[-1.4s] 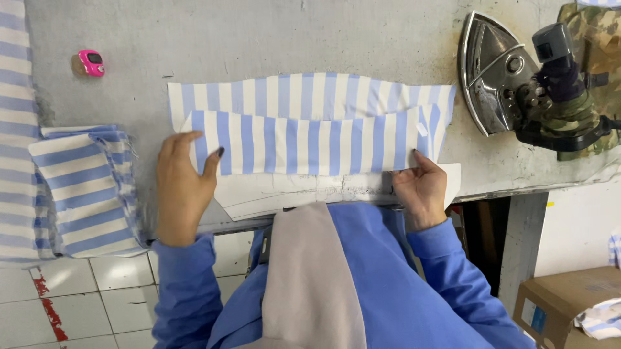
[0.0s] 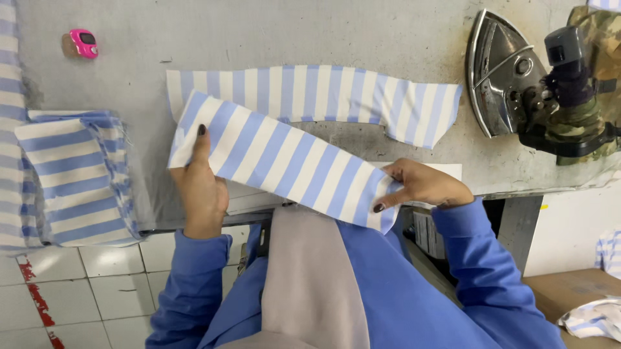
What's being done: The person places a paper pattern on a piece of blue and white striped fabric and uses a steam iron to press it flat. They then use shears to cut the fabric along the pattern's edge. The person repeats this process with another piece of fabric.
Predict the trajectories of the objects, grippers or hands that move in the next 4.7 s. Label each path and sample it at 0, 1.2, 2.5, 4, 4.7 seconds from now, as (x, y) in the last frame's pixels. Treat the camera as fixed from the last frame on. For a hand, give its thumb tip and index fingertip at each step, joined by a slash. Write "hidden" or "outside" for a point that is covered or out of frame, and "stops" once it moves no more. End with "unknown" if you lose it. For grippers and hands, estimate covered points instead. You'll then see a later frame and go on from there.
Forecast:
blue and white striped fabric piece: (286, 163) (263, 142) (117, 200) (92, 181) (92, 181)
blue and white striped fabric piece: hidden hidden hidden outside (105, 182)
left hand: (201, 127)/(195, 118) (225, 162)/(209, 141) (113, 244)/(116, 231) outside (152, 116)/(181, 111)
right hand: (375, 205)/(366, 193) (326, 163)/(306, 155) (146, 169)/(117, 132) outside outside/(101, 282)

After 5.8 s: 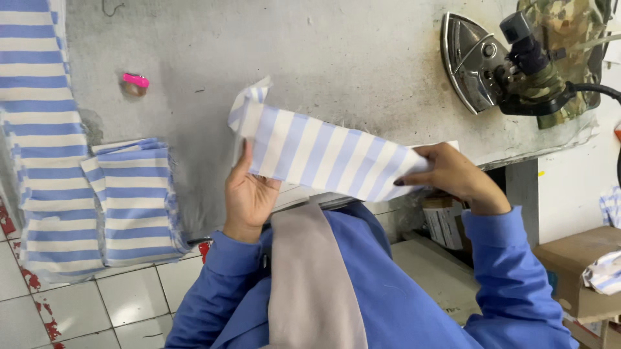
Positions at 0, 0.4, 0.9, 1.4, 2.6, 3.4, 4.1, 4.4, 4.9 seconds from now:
blue and white striped fabric piece: (325, 157) (326, 117) (325, 113) (320, 112) (320, 95) stops
white paper pattern: (335, 193) (335, 193) (335, 193) (335, 193) (335, 193) (350, 140) (326, 113) (327, 112) (321, 117)
left hand: (242, 141)/(254, 126) (222, 135)/(216, 134) (193, 118)/(196, 114) (196, 122)/(194, 122) (215, 135)/(201, 117) (224, 163)/(222, 167) (211, 135)/(197, 136) (210, 133)/(199, 137) (214, 130)/(201, 130)
right hand: (404, 185)/(402, 169) (424, 113)/(431, 108) (444, 94)/(446, 94) (427, 119)/(432, 96) (399, 121)/(405, 97) (451, 126)/(468, 119) (427, 99)/(439, 88) (422, 98)/(436, 89) (435, 109)/(440, 109)

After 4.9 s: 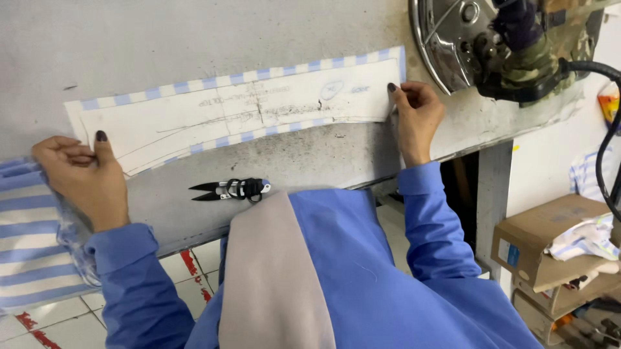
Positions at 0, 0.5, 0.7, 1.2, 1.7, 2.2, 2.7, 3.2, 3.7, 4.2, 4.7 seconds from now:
left hand: (100, 136)/(73, 144) (98, 137)/(76, 148) (99, 137)/(74, 146) (95, 137)/(66, 149) (95, 137)/(66, 148) (84, 142)/(53, 153) (90, 139)/(66, 143) (77, 115)/(71, 119) (65, 123)/(63, 122) (69, 133)/(63, 141) (185, 101)/(182, 88)
right hand: (394, 86)/(400, 86) (391, 82)/(396, 84) (390, 82)/(395, 84) (391, 81)/(395, 84) (388, 81)/(395, 89) (378, 88)/(377, 65) (371, 87)/(382, 69) (369, 88)/(383, 70) (374, 88)/(385, 69) (372, 90)/(387, 70) (296, 78)/(288, 73)

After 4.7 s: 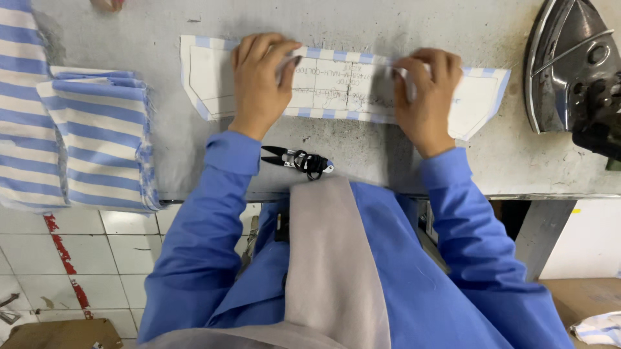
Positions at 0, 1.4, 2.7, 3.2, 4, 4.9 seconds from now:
black thread snips: (299, 160) (299, 160) (448, 147) (448, 149) (391, 148) (469, 133)
left hand: (290, 62)/(294, 49) (232, 46)/(250, 30) (240, 113)/(235, 85) stops
right hand: (401, 71)/(398, 64) (308, 61)/(326, 55) (444, 150)/(458, 125) (460, 153)/(462, 122) (409, 156)/(404, 123) (468, 136)/(477, 114)

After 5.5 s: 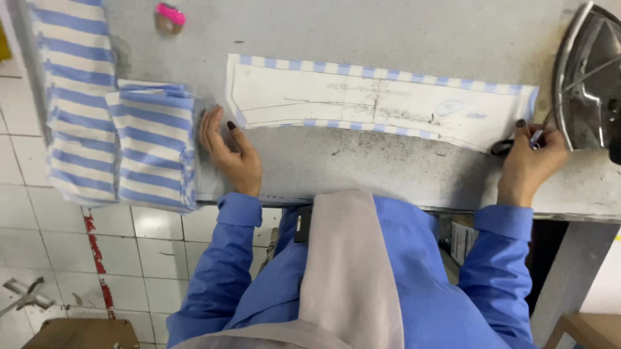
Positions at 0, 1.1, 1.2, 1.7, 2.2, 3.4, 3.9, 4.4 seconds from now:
black thread snips: (536, 138) (532, 134) (537, 137) (537, 132) (535, 125) (434, 175) (430, 170) (430, 169)
left hand: (229, 127)/(220, 111) (239, 126)/(233, 113) (239, 126)/(235, 113) (237, 124)/(235, 111) (240, 117)/(227, 110) (405, 150)/(422, 134) (422, 160)/(439, 133) (423, 158)/(443, 136)
right hand: (523, 129)/(527, 128) (526, 134)/(530, 138) (532, 136)/(530, 139) (532, 126)/(536, 136) (526, 122)/(542, 124) (449, 165)/(420, 175) (440, 161)/(417, 178) (439, 159)/(419, 178)

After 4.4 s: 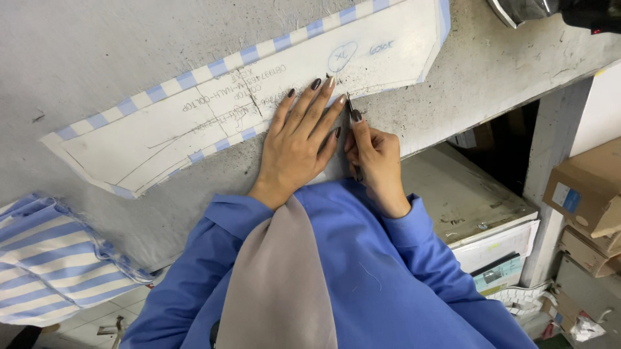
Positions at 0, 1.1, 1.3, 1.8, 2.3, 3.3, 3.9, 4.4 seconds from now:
black thread snips: (353, 131) (263, 185) (226, 194) (209, 186) (209, 185) (215, 183) (186, 218) (199, 210)
left hand: (337, 129)/(346, 96) (190, 198)/(192, 183) (175, 198)/(170, 178) (174, 194)/(171, 172) (175, 193)/(170, 171) (173, 193)/(172, 173) (128, 215)/(122, 199) (211, 189)/(173, 182)
right hand: (357, 117)/(345, 148) (264, 170)/(254, 195) (224, 181)/(224, 213) (210, 175)/(213, 205) (209, 174)/(213, 203) (214, 176)/(214, 201) outside (294, 210)/(306, 210)

